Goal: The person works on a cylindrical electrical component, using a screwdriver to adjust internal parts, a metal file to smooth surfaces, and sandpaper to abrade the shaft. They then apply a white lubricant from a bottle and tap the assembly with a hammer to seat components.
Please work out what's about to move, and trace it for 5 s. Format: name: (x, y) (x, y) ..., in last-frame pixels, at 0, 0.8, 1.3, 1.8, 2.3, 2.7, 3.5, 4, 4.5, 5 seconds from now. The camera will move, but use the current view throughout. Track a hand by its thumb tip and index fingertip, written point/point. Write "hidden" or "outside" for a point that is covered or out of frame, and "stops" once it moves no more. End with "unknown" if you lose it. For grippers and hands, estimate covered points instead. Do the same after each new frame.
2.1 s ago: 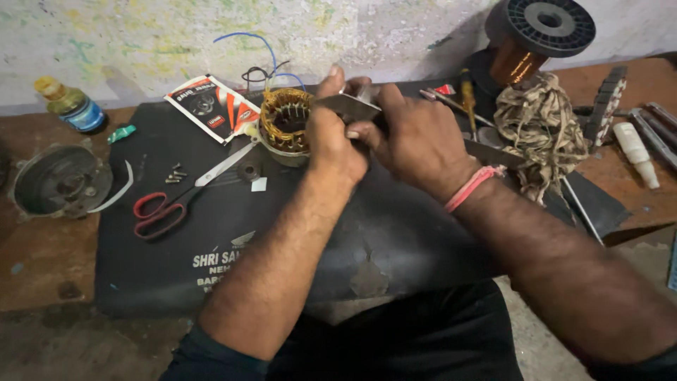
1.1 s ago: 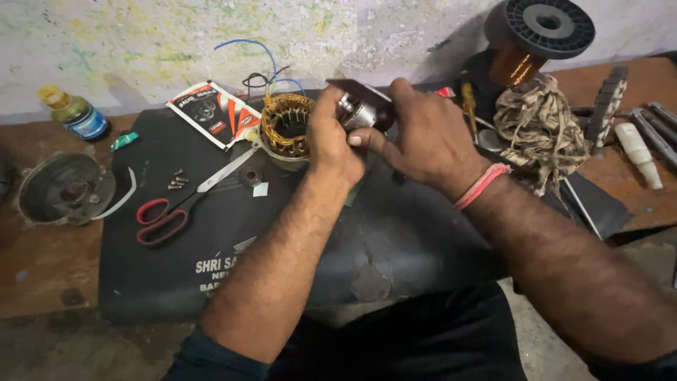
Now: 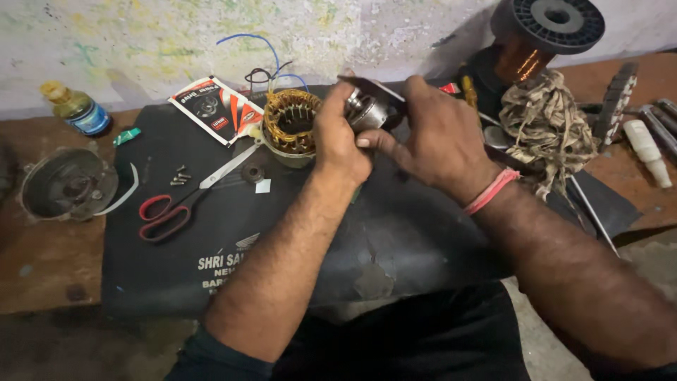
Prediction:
metal rotor with shaft: (368, 113) (369, 108) (370, 105) (396, 110) (418, 122) (408, 133) (418, 155) (423, 146) (342, 136) (355, 140)
long flat metal file: (388, 95) (481, 19) (513, 153) stops
green sandpaper strip: (357, 193) (357, 193) (357, 193) (357, 193) (357, 193) (357, 193) (357, 193) (357, 193) (357, 193) (372, 180)
left hand: (342, 82)/(362, 87) (331, 69)/(369, 82) (380, 95)/(377, 80) (407, 109)/(394, 84) (422, 148)/(431, 95) (407, 106)/(407, 99) (436, 135)/(418, 133) (440, 158)/(428, 143) (332, 115)/(332, 116) (363, 161)/(355, 126)
right hand: (363, 143)/(408, 106) (482, 56)/(500, 26) (397, 156)/(398, 162) (435, 154)/(456, 155) (523, 104)/(504, 108) (495, 80)/(459, 93) (476, 90)/(449, 104) (487, 91)/(458, 94) (420, 134)/(422, 113) (383, 180)/(372, 161)

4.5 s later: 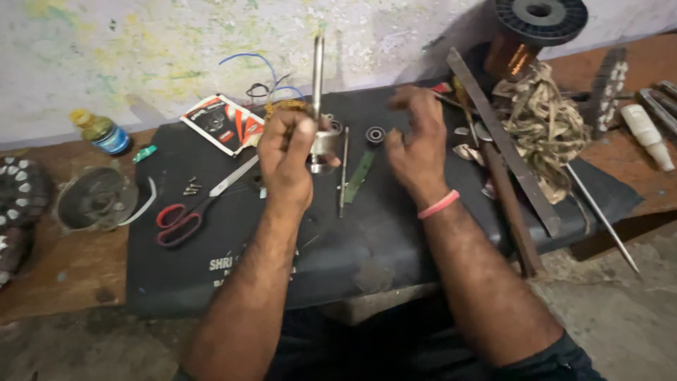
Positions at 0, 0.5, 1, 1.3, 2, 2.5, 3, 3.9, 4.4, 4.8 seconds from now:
metal rotor with shaft: (320, 141) (334, 143) (378, 189) (374, 184) (376, 183) (385, 168) (384, 165) (385, 169) (375, 186) (372, 189)
green sandpaper strip: (360, 176) (357, 180) (429, 159) (402, 183) (385, 213) (373, 209) (377, 210) (378, 203) (390, 203) (382, 202)
left hand: (309, 122)/(310, 123) (342, 162)/(334, 131) (387, 205)/(383, 182) (382, 200)/(381, 171) (380, 208)/(378, 159) (382, 208)/(365, 140) (370, 210)/(362, 134) (372, 207)/(357, 129) (380, 211)/(362, 168) (378, 208)/(362, 171)
right hand: (399, 134)/(398, 113) (371, 180)/(360, 163) (430, 160)/(435, 152) (419, 176)/(414, 174) (386, 189)/(391, 180) (372, 181)/(386, 179) (374, 182)/(382, 176) (368, 185)/(385, 175) (381, 191)/(382, 181) (376, 183)/(389, 184)

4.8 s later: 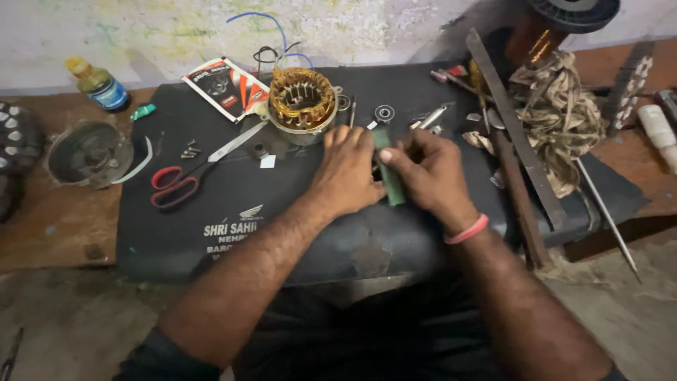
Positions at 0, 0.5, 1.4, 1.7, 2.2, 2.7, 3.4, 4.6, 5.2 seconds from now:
green sandpaper strip: (389, 173) (378, 160) (396, 176) (380, 159) (373, 134) (379, 137) (380, 137) (399, 170) (464, 121)
left hand: (382, 181)/(369, 141) (382, 183)/(369, 139) (381, 183)/(371, 144) (383, 182)/(371, 139) (382, 181)/(375, 137) (383, 184)/(374, 138) (382, 179)/(376, 135) (383, 182)/(374, 141) (397, 183)/(379, 141)
right hand: (384, 153)/(397, 156) (373, 132)/(394, 148) (389, 157)/(396, 159) (376, 135)/(398, 148) (373, 135)/(396, 148) (381, 139)/(401, 149) (376, 136)/(396, 145) (390, 155)/(405, 160) (452, 131)/(455, 136)

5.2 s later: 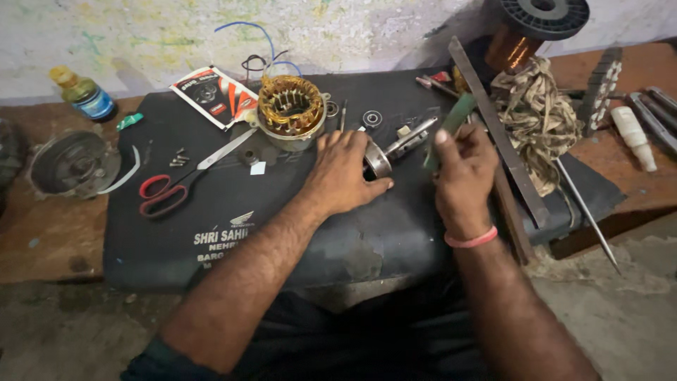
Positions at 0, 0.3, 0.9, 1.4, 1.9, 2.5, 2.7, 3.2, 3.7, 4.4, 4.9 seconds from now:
green sandpaper strip: (450, 126) (433, 168) (420, 170) (418, 149) (411, 168) (423, 165) (429, 165) (430, 159) (416, 178) (404, 150) (396, 170)
left hand: (388, 187)/(369, 146) (389, 184)/(372, 140) (376, 153)/(374, 148) (386, 179)/(376, 138) (381, 183)/(372, 136) (379, 185)/(373, 135) stops
right hand: (439, 136)/(442, 141) (439, 156)/(434, 155) (425, 152)/(418, 148) (407, 159)/(449, 111) (416, 153)/(419, 135) (428, 151)/(432, 155) (441, 138)/(433, 141) (426, 151)/(429, 147) (411, 164)/(418, 156) (409, 160)/(413, 135) (394, 161)/(395, 159)

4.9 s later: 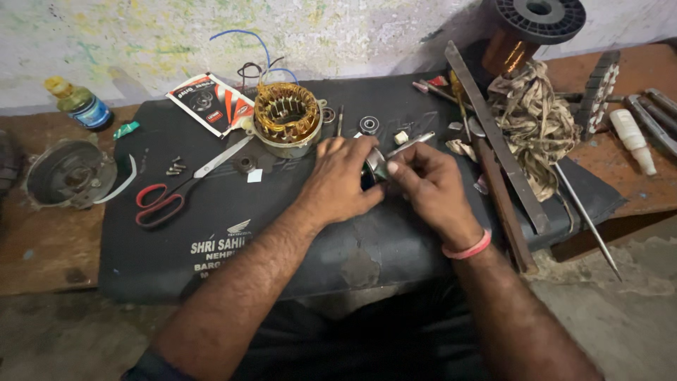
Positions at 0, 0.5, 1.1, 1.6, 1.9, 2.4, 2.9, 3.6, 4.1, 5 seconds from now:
green sandpaper strip: (394, 178) (383, 173) (390, 183) (375, 170) (380, 179) (382, 184) (382, 187) (373, 173) (375, 184) (390, 206)
left hand: (381, 192)/(375, 142) (377, 192)/(373, 142) (380, 191)/(374, 142) (377, 192)/(370, 132) (377, 193)/(368, 134) (375, 195)/(361, 123) (375, 195)/(360, 115) stops
right hand: (392, 169)/(392, 167) (386, 165)/(385, 157) (382, 163)/(386, 165) (376, 150)/(390, 163) (377, 166)/(384, 173) (375, 164)/(384, 174) (375, 170)/(383, 174) (369, 154)/(388, 168) (371, 154)/(386, 171) (376, 167)/(386, 171)

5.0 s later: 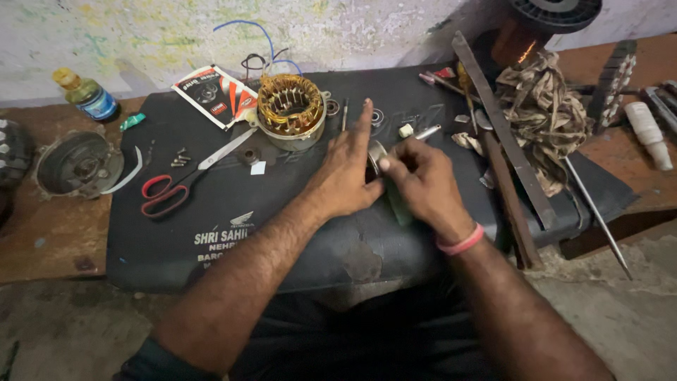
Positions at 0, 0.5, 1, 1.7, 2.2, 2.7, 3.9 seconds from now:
green sandpaper strip: (397, 197) (390, 191) (390, 187) (392, 194) (390, 192) (391, 193) (377, 171)
right hand: (383, 157)/(393, 162) (383, 154)/(396, 165) (380, 151)/(395, 162) (383, 151)/(396, 164) (380, 153)/(392, 161) (385, 155)/(395, 165) (378, 138)/(397, 157)

